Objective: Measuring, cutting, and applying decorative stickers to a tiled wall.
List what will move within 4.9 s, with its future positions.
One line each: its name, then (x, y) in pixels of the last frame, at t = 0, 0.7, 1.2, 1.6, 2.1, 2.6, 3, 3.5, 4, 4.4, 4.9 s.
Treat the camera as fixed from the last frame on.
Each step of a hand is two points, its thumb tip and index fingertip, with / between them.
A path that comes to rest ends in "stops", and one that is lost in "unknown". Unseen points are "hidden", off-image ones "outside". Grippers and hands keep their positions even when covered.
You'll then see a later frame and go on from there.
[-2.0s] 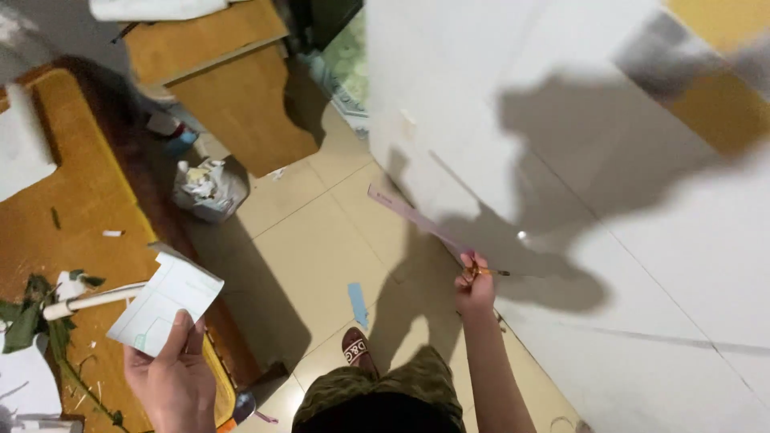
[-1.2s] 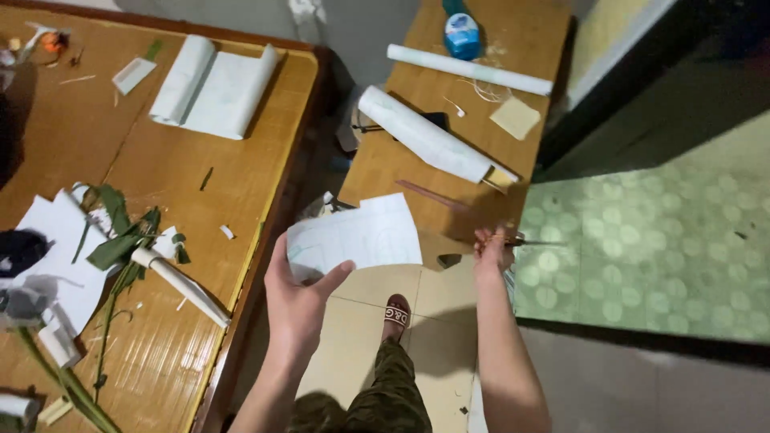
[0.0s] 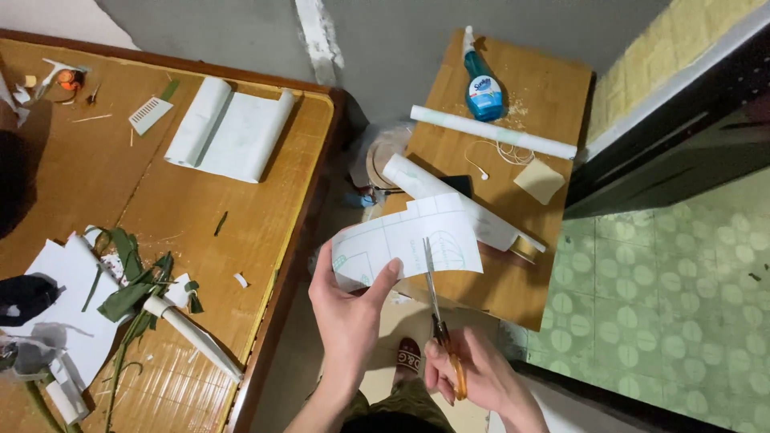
gray patterned sticker sheet with white backing: (378, 248) (339, 238) (336, 233) (344, 233) (345, 233) (347, 240) (356, 246) (367, 249) (369, 249) (375, 247) (407, 238)
orange-handled scissors: (440, 327) (408, 309) (412, 304) (415, 305) (415, 303) (412, 302) (418, 302) (426, 303) (425, 299) (426, 298) (436, 290)
small white sticker offcut: hidden hidden hidden hidden hidden hidden hidden hidden (437, 237) (442, 236) (457, 237)
left hand: (396, 261)/(363, 235) (357, 251)/(325, 219) (357, 244)/(324, 214) (364, 245)/(333, 214) (365, 244)/(338, 216) (365, 252)/(337, 222) (375, 258)/(347, 226) (386, 262)/(359, 228) (388, 261)/(364, 231) (394, 257)/(371, 234) (418, 248)/(400, 229)
right hand: (420, 345)/(433, 389) (390, 328)/(406, 359) (397, 326)/(408, 352) (401, 328)/(411, 348) (399, 324)/(416, 357) (392, 322)/(404, 360) (398, 322)/(411, 356) (409, 325)/(413, 347) (404, 315)/(413, 334) (403, 308)/(414, 329) (416, 289)/(420, 325)

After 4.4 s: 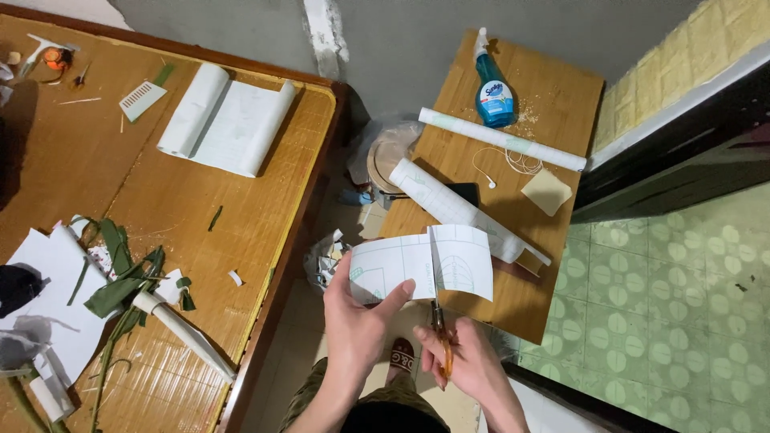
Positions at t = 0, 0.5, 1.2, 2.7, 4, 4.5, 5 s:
gray patterned sticker sheet with white backing: (392, 268) (419, 252) (409, 251) (445, 215) (438, 221) (425, 255) (397, 280)
orange-handled scissors: (439, 318) (447, 299) (471, 269) (472, 316) (467, 295) (472, 276) (476, 271)
small white sticker offcut: (463, 260) (472, 249) (438, 239) hidden hidden hidden (432, 251)
left hand: (413, 281)/(387, 254) (430, 263)/(412, 242) (415, 260)/(408, 247) (452, 250)/(433, 198) (441, 255)/(428, 197) (425, 263)/(431, 230) (393, 289)/(390, 249)
right hand: (415, 328)/(425, 349) (425, 304)/(428, 342) (427, 273)/(436, 271) (442, 329)/(443, 367) (444, 303)/(467, 327) (468, 285)/(472, 290) (486, 284)/(487, 277)

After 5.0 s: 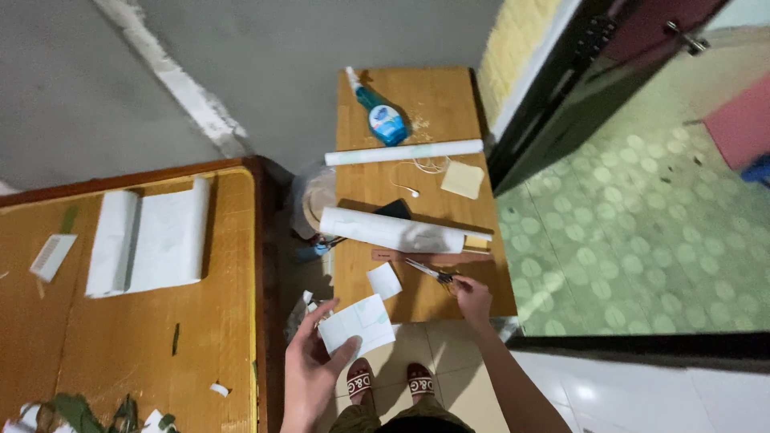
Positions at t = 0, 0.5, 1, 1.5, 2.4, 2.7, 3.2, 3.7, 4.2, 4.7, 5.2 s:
gray patterned sticker sheet with white backing: (357, 328) (396, 340) (418, 330) (420, 335) (452, 331) (442, 329) (437, 328) (457, 351) (439, 326) (412, 323) (430, 333)
left hand: (357, 340)/(340, 303) (382, 357)/(397, 348) (385, 326)/(394, 316) (394, 342)/(393, 338) (436, 317)/(431, 292) (432, 318)/(424, 297) (433, 328)/(436, 318) (435, 344)/(436, 333) (430, 348)/(432, 321) (421, 341)/(425, 330) (416, 330)/(401, 327)
right hand: (455, 284)/(453, 277) (422, 313)/(400, 340) (416, 329)/(419, 321) (419, 333)/(420, 326) (468, 326)/(473, 316) (466, 334)/(489, 314) (428, 359)/(441, 325) (486, 315)/(479, 312) (439, 309)/(490, 269) (428, 363)/(428, 331) (457, 347)/(453, 320)

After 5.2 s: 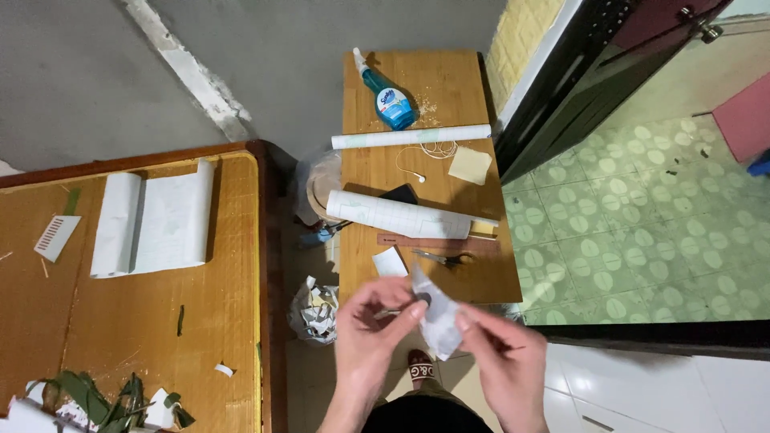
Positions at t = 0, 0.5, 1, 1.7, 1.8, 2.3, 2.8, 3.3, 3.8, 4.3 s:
gray patterned sticker sheet with white backing: (436, 313) (410, 289) (432, 311) (408, 312) (409, 317) (437, 278) (401, 282) (414, 321) (401, 296) (406, 307)
left hand: (422, 309)/(407, 305) (404, 294)/(398, 283) (411, 327)/(402, 293) (417, 330)/(410, 311) (415, 327)/(404, 304) (406, 292)/(409, 292) (420, 306)/(420, 296) (416, 340)/(424, 339) (397, 306)/(398, 299) (412, 334)/(418, 316)
right hand: (461, 326)/(458, 301) (436, 328)/(463, 277) (447, 314)/(465, 282) (412, 348)/(423, 309) (422, 349)/(428, 291) (448, 284)/(459, 274) (425, 312)/(423, 291) (420, 360)/(419, 323) (419, 308)/(422, 289) (406, 362)/(408, 312)

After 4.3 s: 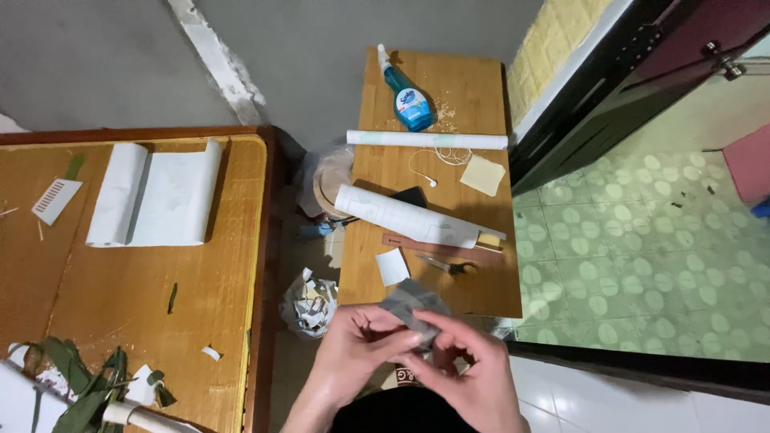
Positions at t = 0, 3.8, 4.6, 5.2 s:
gray patterned sticker sheet with white backing: (415, 310) (314, 398) (383, 372) (450, 347)
left hand: (421, 340)/(427, 322) (300, 399)/(301, 387) (464, 336)/(471, 337) (452, 347)/(459, 349)
right hand: (408, 366)/(415, 315) (318, 381)/(337, 376) (480, 348)/(472, 331) (469, 361)/(477, 392)

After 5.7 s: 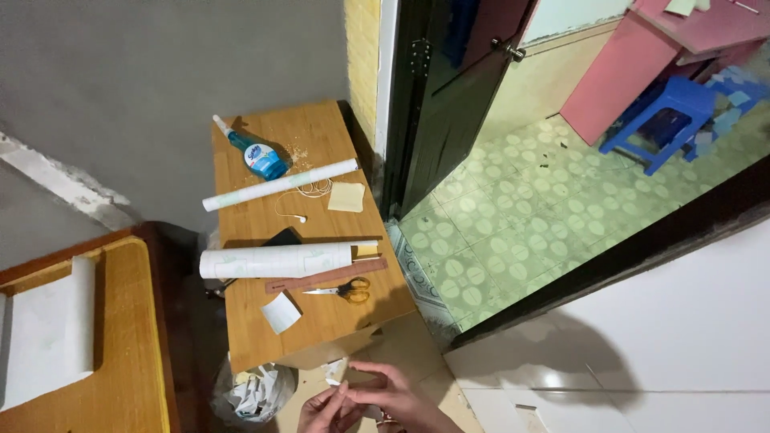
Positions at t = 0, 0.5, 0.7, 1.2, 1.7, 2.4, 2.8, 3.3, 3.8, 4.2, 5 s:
gray patterned sticker sheet with white backing: (337, 373) (369, 388) (387, 385) (382, 371) (369, 394) (410, 432) outside (411, 429) (405, 426) (403, 417) (405, 408)
left hand: (346, 385)/(341, 414) (351, 388)/(339, 374) (349, 387)/(350, 376) (354, 382)/(358, 374) (371, 400)/(372, 386) outside outside outside/(419, 429) outside/(410, 421) outside/(409, 415) (407, 422)/(412, 408)
right hand: (346, 394)/(345, 364) (378, 381)/(366, 368) (392, 362)/(377, 355) (361, 377)/(376, 352) outside/(369, 377) (424, 420)/(421, 424) (424, 425)/(424, 430) (423, 421)/(420, 421) (412, 415)/(411, 418) (420, 404)/(413, 409) (425, 395)/(410, 405)

